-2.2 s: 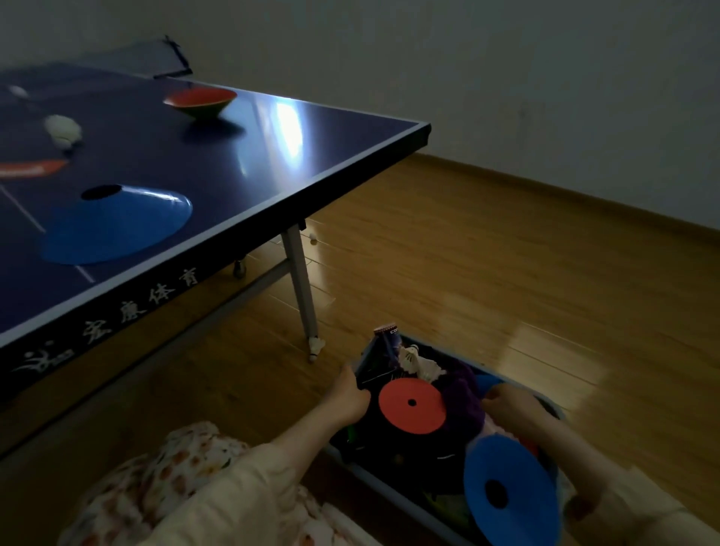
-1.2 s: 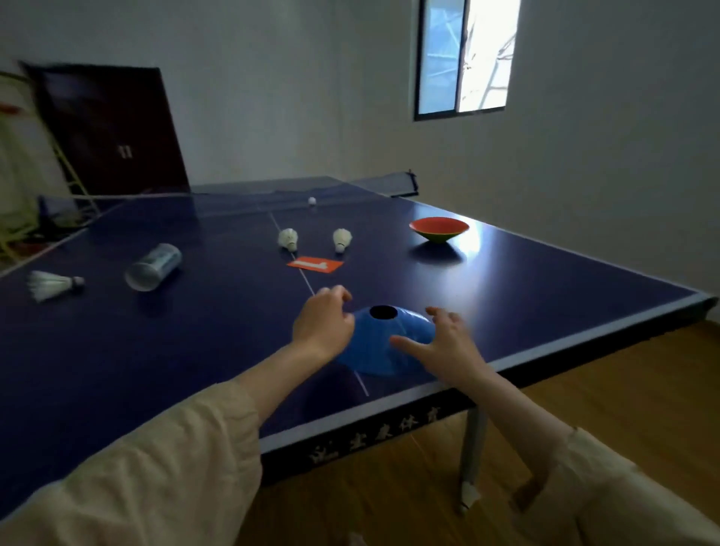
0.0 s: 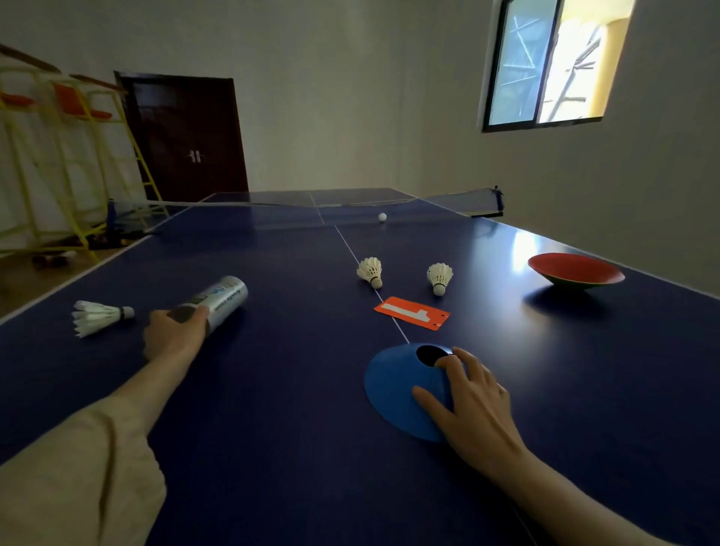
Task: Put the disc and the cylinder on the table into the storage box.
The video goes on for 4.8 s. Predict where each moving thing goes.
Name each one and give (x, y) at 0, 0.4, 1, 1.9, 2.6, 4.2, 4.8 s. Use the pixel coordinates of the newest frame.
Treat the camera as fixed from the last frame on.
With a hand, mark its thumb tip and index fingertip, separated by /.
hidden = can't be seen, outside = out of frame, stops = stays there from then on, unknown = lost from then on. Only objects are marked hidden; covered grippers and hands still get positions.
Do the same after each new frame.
blue disc cone: (414, 387) (462, 387) hidden hidden hidden hidden hidden
silver cylindrical can: (214, 304) (290, 352) hidden hidden hidden hidden hidden
white shuttlecock: (100, 317) (100, 317) (100, 317) (100, 317) (100, 317) (114, 313) (172, 357)
orange number card: (412, 313) (412, 313) (412, 313) (412, 313) (412, 313) (418, 314) (394, 360)
left hand: (205, 310)/(170, 318) (273, 348)/(241, 337) unknown
right hand: (416, 389)/(430, 363) (478, 407)/(508, 394) unknown

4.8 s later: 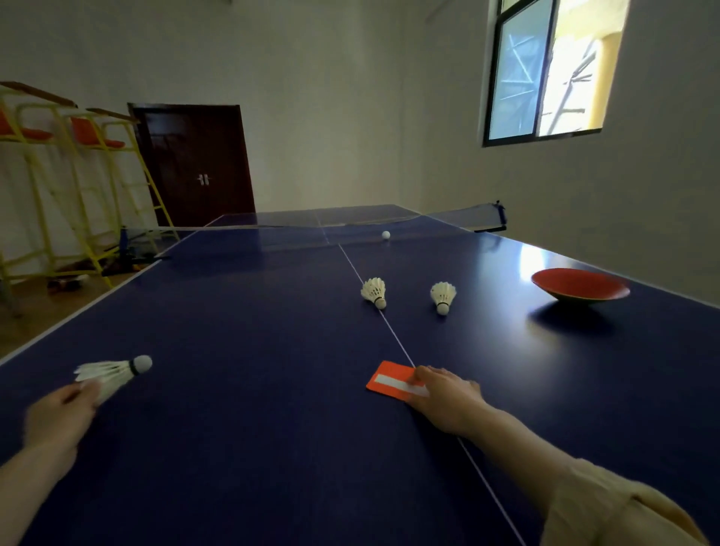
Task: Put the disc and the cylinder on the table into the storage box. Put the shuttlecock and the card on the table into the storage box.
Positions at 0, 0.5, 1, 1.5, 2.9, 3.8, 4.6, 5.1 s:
white shuttlecock: (172, 397) (274, 534) hidden hidden hidden hidden hidden hidden
orange number card: (401, 383) (467, 499) outside hidden hidden hidden hidden hidden
white shuttlecock: (375, 293) (375, 293) (375, 293) (375, 293) (375, 293) (378, 290) (413, 305) outside
white shuttlecock: (443, 296) (443, 296) (443, 296) (443, 296) (443, 296) (444, 294) (499, 334) outside
right hand: (403, 393)/(410, 378) outside/(509, 512) unknown

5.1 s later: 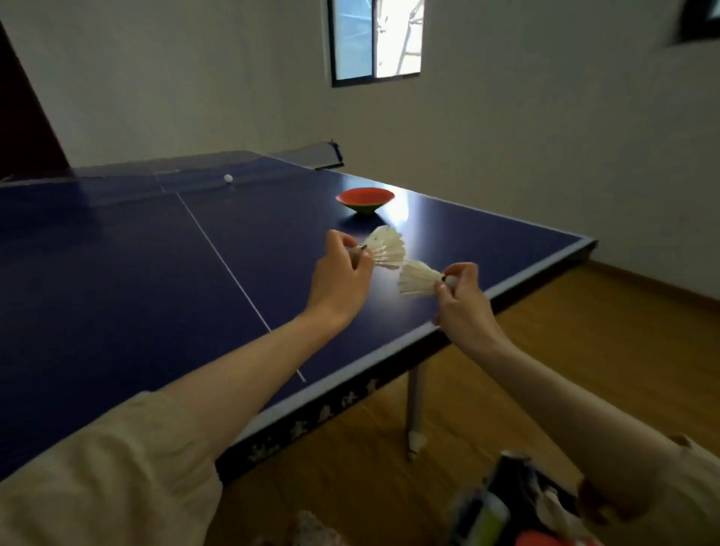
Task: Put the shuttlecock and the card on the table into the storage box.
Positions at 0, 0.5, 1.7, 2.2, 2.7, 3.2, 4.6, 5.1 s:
white shuttlecock: (381, 248) (540, 476) (540, 535) stops
white shuttlecock: (422, 279) outside hidden hidden hidden hidden (557, 516) (557, 516)
red disc cone: (364, 197) (364, 197) (364, 197) (364, 197) (366, 196) (372, 200) (642, 478) outside
yellow-green disc cone: (364, 209) (364, 209) (364, 209) (364, 209) (361, 208) hidden (560, 450) outside
left hand: (367, 247)/(356, 249) (554, 493)/(534, 484) (537, 434)/(521, 394) (370, 261)/(366, 245) (310, 225)/(313, 215) (306, 233)/(310, 224) (553, 422)/(547, 456) outside
right hand: (439, 279)/(444, 276) outside (594, 408)/(587, 397) (432, 258)/(429, 250) (356, 211)/(357, 199) (368, 217)/(365, 209) outside outside

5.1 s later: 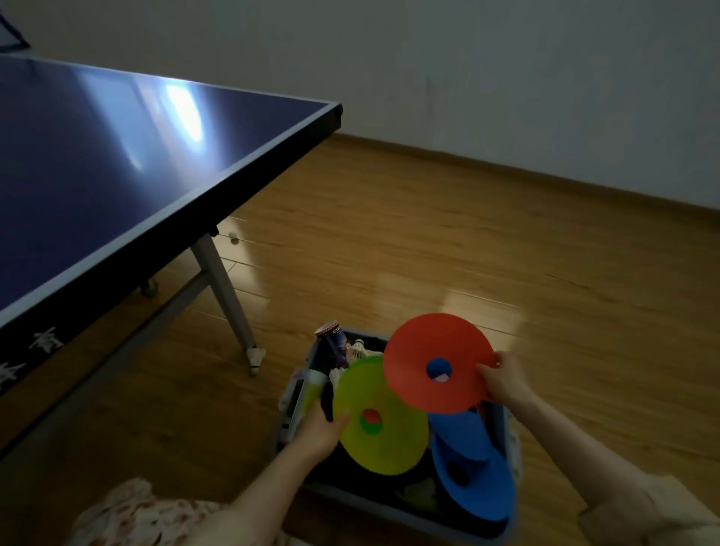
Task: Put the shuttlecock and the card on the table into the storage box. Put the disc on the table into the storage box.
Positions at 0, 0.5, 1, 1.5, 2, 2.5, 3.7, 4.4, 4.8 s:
red disc cone: (439, 364) (412, 397) (399, 405) (398, 399) (412, 397) stops
yellow-green disc cone: (378, 417) (357, 430) (357, 430) (348, 427) (370, 418) (372, 414) (358, 388) stops
left hand: (348, 412)/(331, 402) (324, 428)/(311, 415) (322, 420)/(314, 410) (337, 408)/(331, 384) (324, 420)/(306, 391) (337, 417)/(314, 397) (289, 360)/(287, 359) (267, 362)/(263, 351) (266, 359)/(261, 353)
right hand: (477, 368)/(480, 367) (446, 397)/(443, 397) (383, 412)/(397, 375) (348, 436)/(376, 377) (360, 414)/(388, 373) (359, 412)/(383, 371) (333, 333)/(339, 335) (275, 349)/(272, 339) (269, 352)/(268, 343)

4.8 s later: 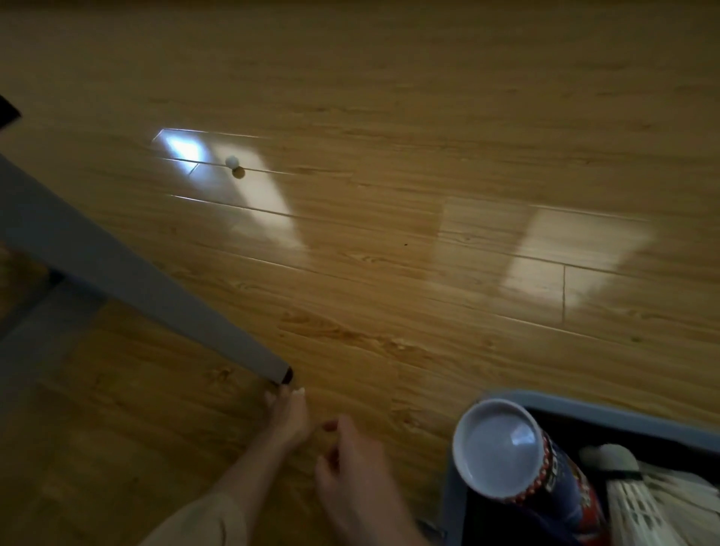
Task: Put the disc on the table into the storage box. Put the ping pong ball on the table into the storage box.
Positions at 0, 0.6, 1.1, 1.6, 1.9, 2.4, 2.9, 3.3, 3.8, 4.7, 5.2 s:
white shuttlecock: (295, 394) (357, 481) outside outside outside outside hidden hidden hidden hidden hidden
blue printed tube: (526, 473) (526, 473) (526, 473) (552, 514) outside (561, 526) outside outside hidden hidden hidden
left hand: (311, 407)/(301, 388) (322, 505)/(324, 495) outside outside/(572, 525) outside outside/(522, 500) unknown
right hand: (315, 451)/(309, 421) outside unknown

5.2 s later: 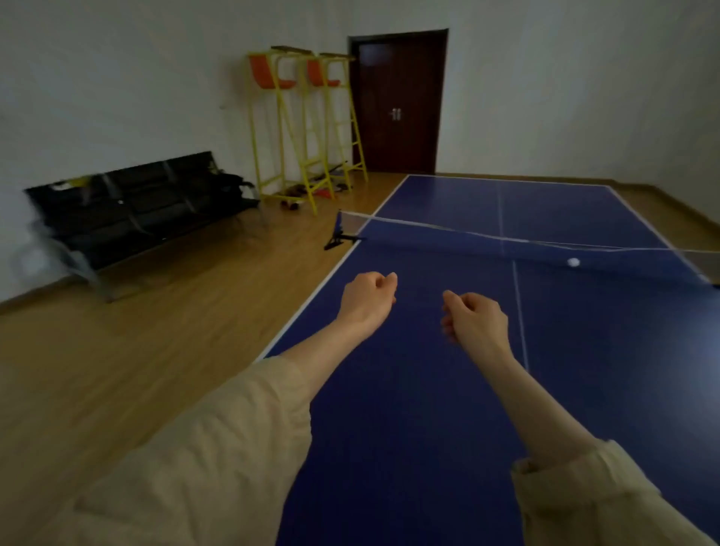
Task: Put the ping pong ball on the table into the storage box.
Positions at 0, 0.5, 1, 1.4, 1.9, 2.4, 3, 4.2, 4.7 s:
left hand: (392, 272)/(393, 297) (182, 305)/(189, 317) (90, 273)/(101, 288) (95, 248)/(104, 262) (155, 208)/(157, 221) (255, 181)/(253, 188) (376, 191)/(372, 202) (530, 247)/(537, 246) (566, 272)/(585, 262)
right hand: (449, 293)/(444, 315) (237, 310)/(237, 327) (118, 288)/(120, 302) (125, 241)/(123, 248) (182, 207)/(182, 215) (265, 185)/(263, 194) (382, 203)/(378, 210) (518, 259)/(516, 259) (544, 273)/(543, 273)

